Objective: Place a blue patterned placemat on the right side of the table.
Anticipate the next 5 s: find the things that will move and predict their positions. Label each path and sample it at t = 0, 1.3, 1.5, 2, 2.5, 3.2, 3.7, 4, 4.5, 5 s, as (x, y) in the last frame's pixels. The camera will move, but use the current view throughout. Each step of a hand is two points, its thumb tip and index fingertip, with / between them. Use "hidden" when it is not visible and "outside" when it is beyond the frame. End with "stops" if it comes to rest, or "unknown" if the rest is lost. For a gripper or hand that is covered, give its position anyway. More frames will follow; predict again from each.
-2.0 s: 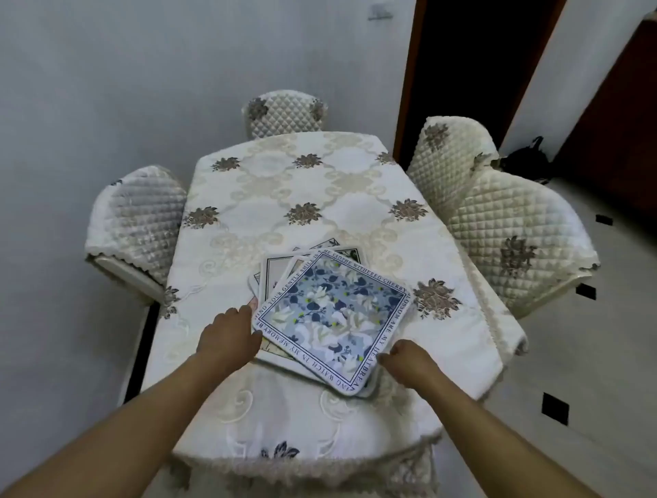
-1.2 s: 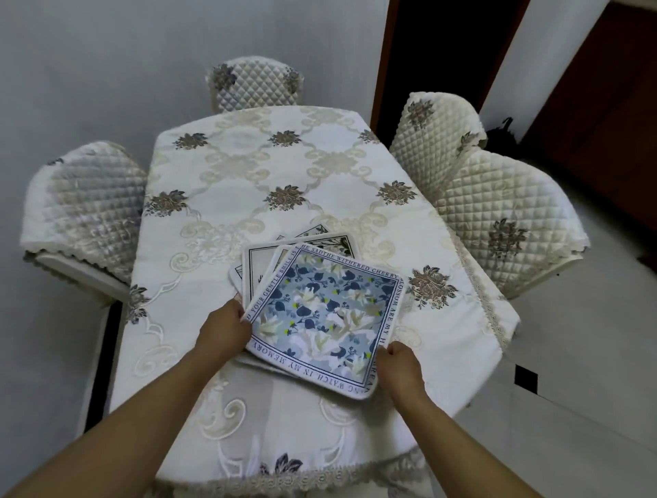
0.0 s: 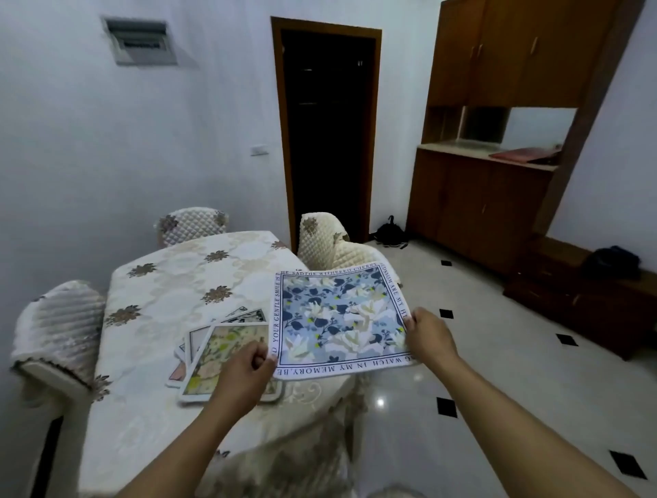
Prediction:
blue floral placemat with lettered border: (339, 317) (456, 229) (437, 216) (377, 196) (337, 190) (282, 212) (262, 243) (260, 255) stops
left hand: (273, 357)/(265, 369) (422, 245)/(421, 248) (412, 231)/(412, 233) (366, 209)/(369, 208) (339, 199)/(340, 200) (303, 217)/(309, 216) (288, 243)/(292, 241) (287, 252)/(290, 253) (288, 249)/(286, 252) (324, 229)/(323, 233)
right hand: (408, 317)/(412, 327) (497, 233)/(502, 241) (470, 217)/(475, 222) (398, 193)/(404, 195) (351, 184)/(355, 186) (283, 198)/(286, 199) (259, 229)/(261, 229) (260, 239)/(261, 240) (270, 240)/(267, 239) (295, 225)/(288, 228)

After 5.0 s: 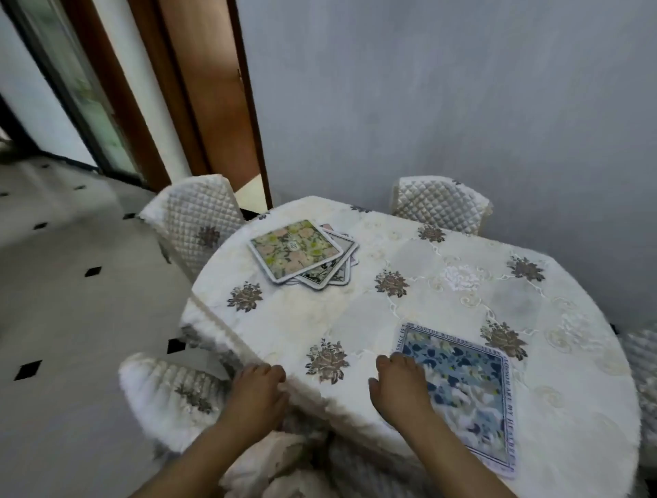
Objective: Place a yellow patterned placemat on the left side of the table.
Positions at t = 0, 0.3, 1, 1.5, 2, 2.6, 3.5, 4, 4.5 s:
left hand: (285, 391)/(284, 380) (95, 393)/(97, 377) outside outside (39, 185)/(43, 181) (126, 151)/(129, 150) (225, 163)/(232, 164) (283, 198)/(292, 198) (305, 214)/(306, 215)
right hand: (372, 375)/(379, 363) (187, 359)/(204, 349) (70, 284)/(86, 279) (14, 232)/(28, 230) (80, 188)/(91, 189) (159, 158)/(166, 160) (205, 188)/(205, 195) (240, 222)/(236, 229) (254, 237)/(250, 243)

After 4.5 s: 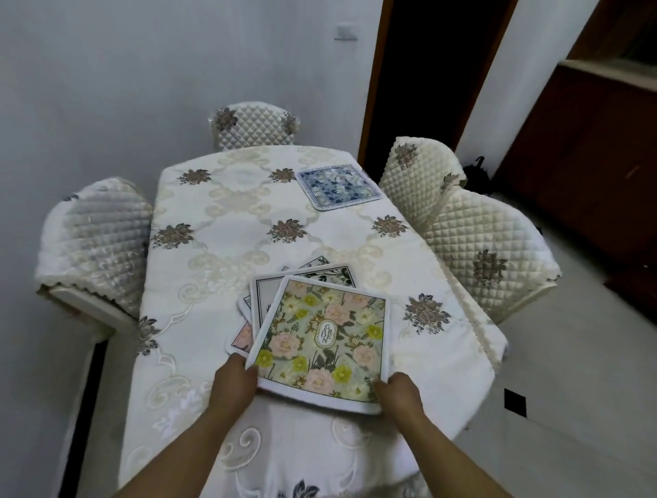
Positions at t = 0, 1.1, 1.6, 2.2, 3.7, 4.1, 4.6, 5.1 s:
yellow floral placemat: (325, 335) (586, 348) outside outside (431, 237) (413, 254) (405, 258) (401, 248)
left hand: (253, 367)/(249, 371) (522, 419)/(515, 452) outside outside (482, 258)/(495, 257) (466, 272)/(464, 272) (459, 278)/(459, 278) (456, 268)/(454, 269)
right hand: (375, 382)/(382, 389) outside outside outside (419, 207)/(417, 211) (408, 219)/(404, 223) (400, 222)/(402, 224) (399, 215)/(394, 219)

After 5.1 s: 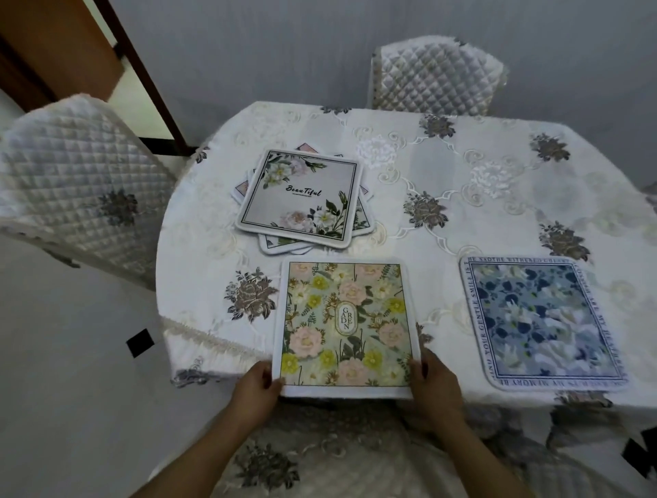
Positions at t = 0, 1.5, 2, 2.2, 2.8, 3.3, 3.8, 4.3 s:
yellow floral placemat: (346, 320) (345, 314) (339, 312) (336, 310) (336, 306) (335, 306) (327, 303) (327, 303)
left hand: (280, 379)/(279, 374) (287, 246)/(287, 243) (279, 251)/(277, 253) (281, 245)/(280, 248) (287, 278)/(276, 263) (289, 314)/(276, 293) (247, 348)/(241, 329) outside
right hand: (414, 360)/(415, 356) (412, 299)/(410, 309) (405, 297)/(403, 310) (399, 322)/(402, 335) (393, 328)/(401, 335) (392, 341)/(392, 340) (383, 344)/(390, 335) (134, 377)/(165, 381)

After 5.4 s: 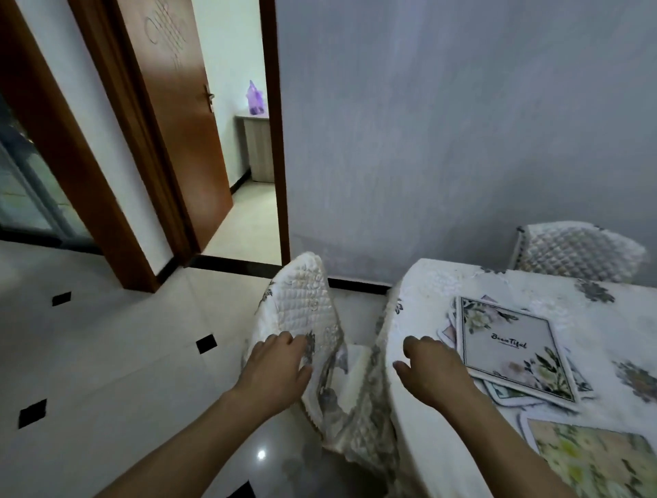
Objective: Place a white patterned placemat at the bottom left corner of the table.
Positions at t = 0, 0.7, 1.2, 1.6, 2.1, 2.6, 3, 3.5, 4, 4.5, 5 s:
white "Beautiful" placemat with corner flowers: (509, 343) (509, 343) (508, 343) (508, 338) (537, 327) outside outside hidden hidden hidden outside
left hand: (311, 359)/(305, 348) (450, 324)/(445, 315) (469, 347)/(461, 339) (468, 334)/(467, 336) (479, 317)/(473, 320) (572, 404)/(552, 405) outside unknown
right hand: (395, 357)/(408, 354) (540, 363)/(550, 372) (564, 379)/(575, 386) (576, 368)/(572, 377) (620, 374)/(622, 389) outside unknown

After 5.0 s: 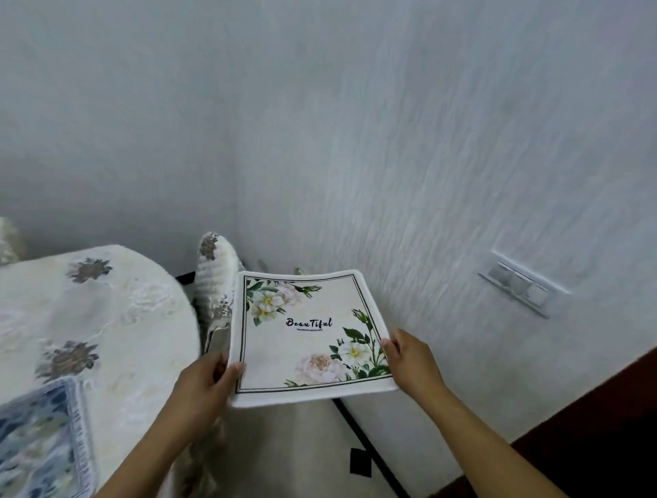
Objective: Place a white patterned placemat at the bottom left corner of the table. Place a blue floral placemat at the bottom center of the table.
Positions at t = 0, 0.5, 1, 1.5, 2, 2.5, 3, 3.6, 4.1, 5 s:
white "Beautiful" placemat with corner flowers: (309, 328) (206, 255) (128, 271) (122, 310) (121, 310) stops
left hand: (239, 363)/(226, 384) (184, 294)/(180, 309) (139, 296)/(142, 304) (162, 314)/(165, 314) (167, 309)/(164, 310) (111, 260)/(107, 268) (92, 216)/(89, 226) outside outside outside
right hand: (384, 340)/(392, 354) (260, 232)/(268, 237) (160, 227)/(168, 232) (134, 261)/(144, 262) (138, 261)/(143, 261) (114, 208)/(115, 204) (88, 168)/(91, 165) outside outside outside

